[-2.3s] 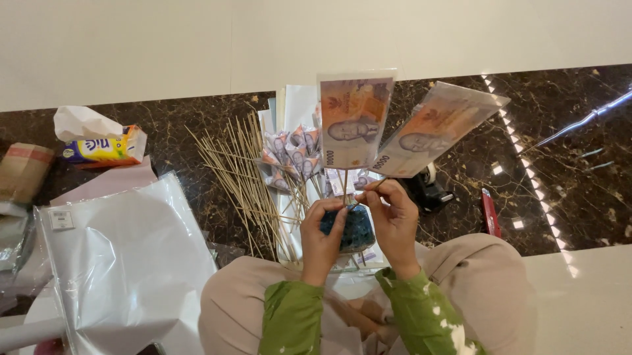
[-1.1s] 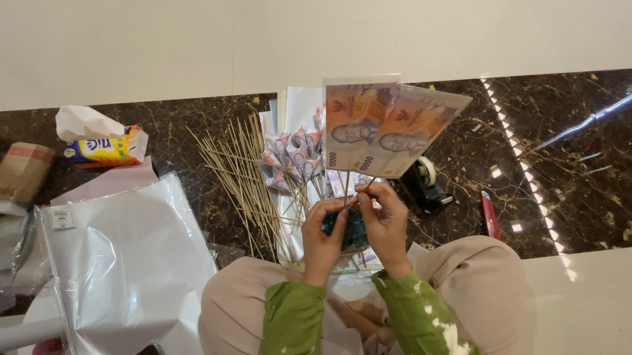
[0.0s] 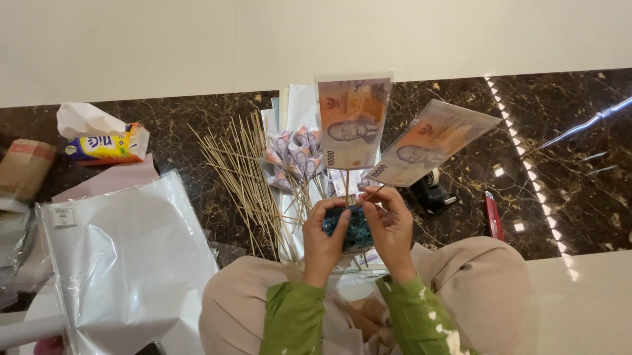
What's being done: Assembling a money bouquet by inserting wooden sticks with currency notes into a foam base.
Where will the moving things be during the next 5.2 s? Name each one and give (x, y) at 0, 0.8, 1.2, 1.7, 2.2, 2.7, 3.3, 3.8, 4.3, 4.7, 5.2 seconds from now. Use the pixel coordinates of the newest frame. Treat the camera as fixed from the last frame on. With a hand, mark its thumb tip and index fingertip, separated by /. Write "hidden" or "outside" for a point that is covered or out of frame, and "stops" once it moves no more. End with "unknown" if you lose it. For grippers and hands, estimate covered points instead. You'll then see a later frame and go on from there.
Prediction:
sleeved banknote on a stick: (353, 121) (359, 123) (358, 122) (351, 121) (353, 114) (331, 111) (282, 107) (289, 102) (293, 103) (297, 100) (311, 102)
left hand: (349, 211)/(346, 206) (347, 211)/(348, 207) (345, 210)/(349, 206) (345, 210)/(349, 206) (347, 209)/(349, 205) (343, 205)/(345, 200) (337, 199)/(338, 196) stops
right hand: (365, 202)/(365, 190) (361, 209)/(358, 207) (360, 209)/(358, 207) (360, 208)/(357, 206) (359, 209)/(356, 207) (359, 210)/(355, 208) stops

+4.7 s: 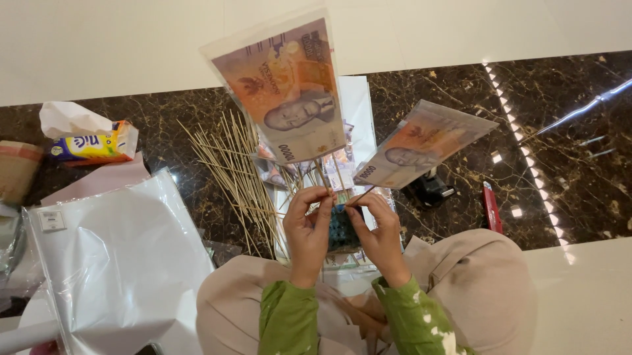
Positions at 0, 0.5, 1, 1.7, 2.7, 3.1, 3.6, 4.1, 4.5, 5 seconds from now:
sleeved banknote on a stick: (283, 94) (299, 95) (289, 96) (304, 93) (289, 122) (318, 119) (317, 102) (328, 103) (347, 114) (330, 115)
sleeved banknote on a stick: (424, 145) (424, 145) (424, 145) (420, 143) (423, 140) (421, 141) (413, 144) (412, 146) (408, 144) (400, 146)
left hand: (329, 197)/(330, 191) (329, 197)/(331, 192) (330, 196)/(332, 192) (328, 198)/(331, 192) (328, 200)/(330, 196) (333, 199)/(332, 196) (328, 197)/(330, 194) (331, 202)/(332, 198) (337, 203)/(335, 201) (332, 204)/(330, 205)

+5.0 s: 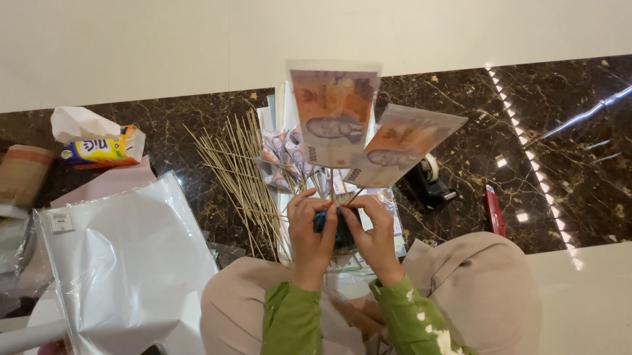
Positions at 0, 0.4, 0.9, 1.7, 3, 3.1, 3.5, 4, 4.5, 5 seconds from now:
sleeved banknote on a stick: (333, 116) (342, 122) (345, 132) (350, 143) (354, 146) (356, 146) (350, 150) stops

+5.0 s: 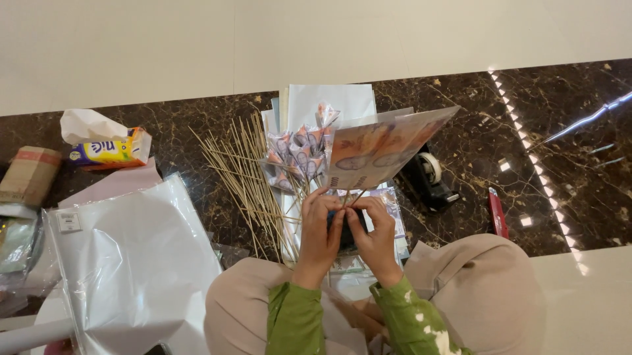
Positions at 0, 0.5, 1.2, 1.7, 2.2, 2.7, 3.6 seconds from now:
blue foam block base: (347, 231) (345, 230) (326, 217) (318, 217) (289, 221) (293, 221) (303, 224)
sleeved banknote on a stick: (355, 155) (354, 152) (281, 119) (234, 113) (160, 135) (191, 128) (252, 131)
sleeved banknote on a stick: (398, 150) (403, 152) (336, 115) (290, 114) (226, 125) (259, 125) (315, 131)
folded purple banknote on a stick: hidden hidden (387, 207) (387, 207) (386, 193) (385, 202) (385, 202)
left hand: (345, 211)/(343, 208) (345, 210)/(342, 200) (342, 228)/(314, 188) (310, 216)/(300, 193) (265, 228)/(262, 200) (274, 221)/(270, 197) (288, 222)/(284, 196)
right hand: (348, 208)/(345, 209) (347, 209)/(346, 207) (328, 240)/(341, 190) (391, 236)/(404, 234) (397, 211)/(406, 206) (401, 210)/(422, 188) (356, 225)/(360, 224)

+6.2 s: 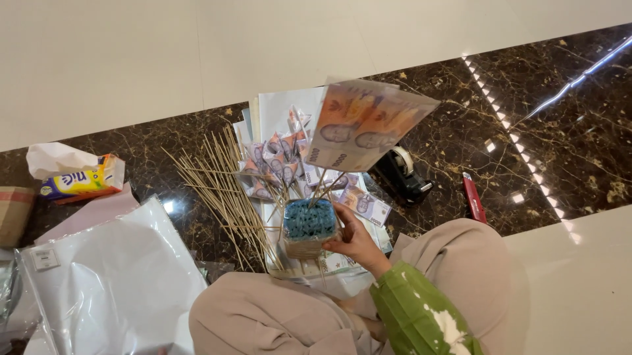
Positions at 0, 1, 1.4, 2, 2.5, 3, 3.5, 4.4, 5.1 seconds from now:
blue foam block base: (309, 223) (296, 218) (296, 219) (298, 221) stops
sleeved banknote on a stick: (341, 123) (241, 116) (245, 116) (262, 119) (269, 121) (269, 122) (270, 124) (272, 125) (273, 129)
sleeved banknote on a stick: (385, 131) (294, 112) (296, 110) (314, 116) (320, 118) (320, 119) (322, 121) (322, 122) (319, 127)
sleeved banknote on a stick: hidden (362, 123) (449, 103) (428, 96) (403, 101) (413, 99) (409, 96) (389, 105) (370, 115)
right hand: (326, 249)/(329, 205) (364, 206)/(354, 203) (376, 192)/(367, 190) (331, 179)/(322, 177) (325, 182)/(315, 182) (327, 181)/(318, 180) (326, 179)/(317, 178) (320, 184)/(311, 184) (313, 190)/(304, 190)

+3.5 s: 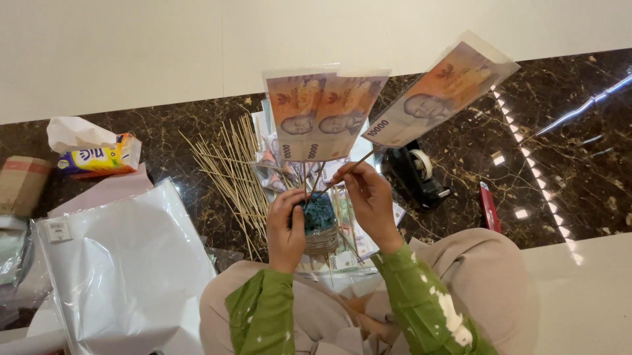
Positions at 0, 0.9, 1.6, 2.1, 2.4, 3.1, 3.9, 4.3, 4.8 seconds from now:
sleeved banknote on a stick: (293, 115) (295, 116) (296, 120) (296, 121) (296, 124) (297, 125) (300, 127) stops
sleeved banknote on a stick: (346, 115) (346, 117) (342, 122) (340, 122) (340, 124) (338, 125) (344, 127) stops
sleeved banknote on a stick: (438, 96) (417, 104) (396, 113) (386, 118) (383, 123) (370, 126) (382, 131) (379, 130) (383, 134)
right hand: (346, 174)/(337, 172) (338, 179)/(330, 179) (331, 185)/(322, 184) (329, 187)/(319, 187) (326, 190)/(318, 190) (323, 192)/(318, 197) (325, 195)/(315, 192) (323, 194)/(319, 196) (321, 195)/(315, 190)

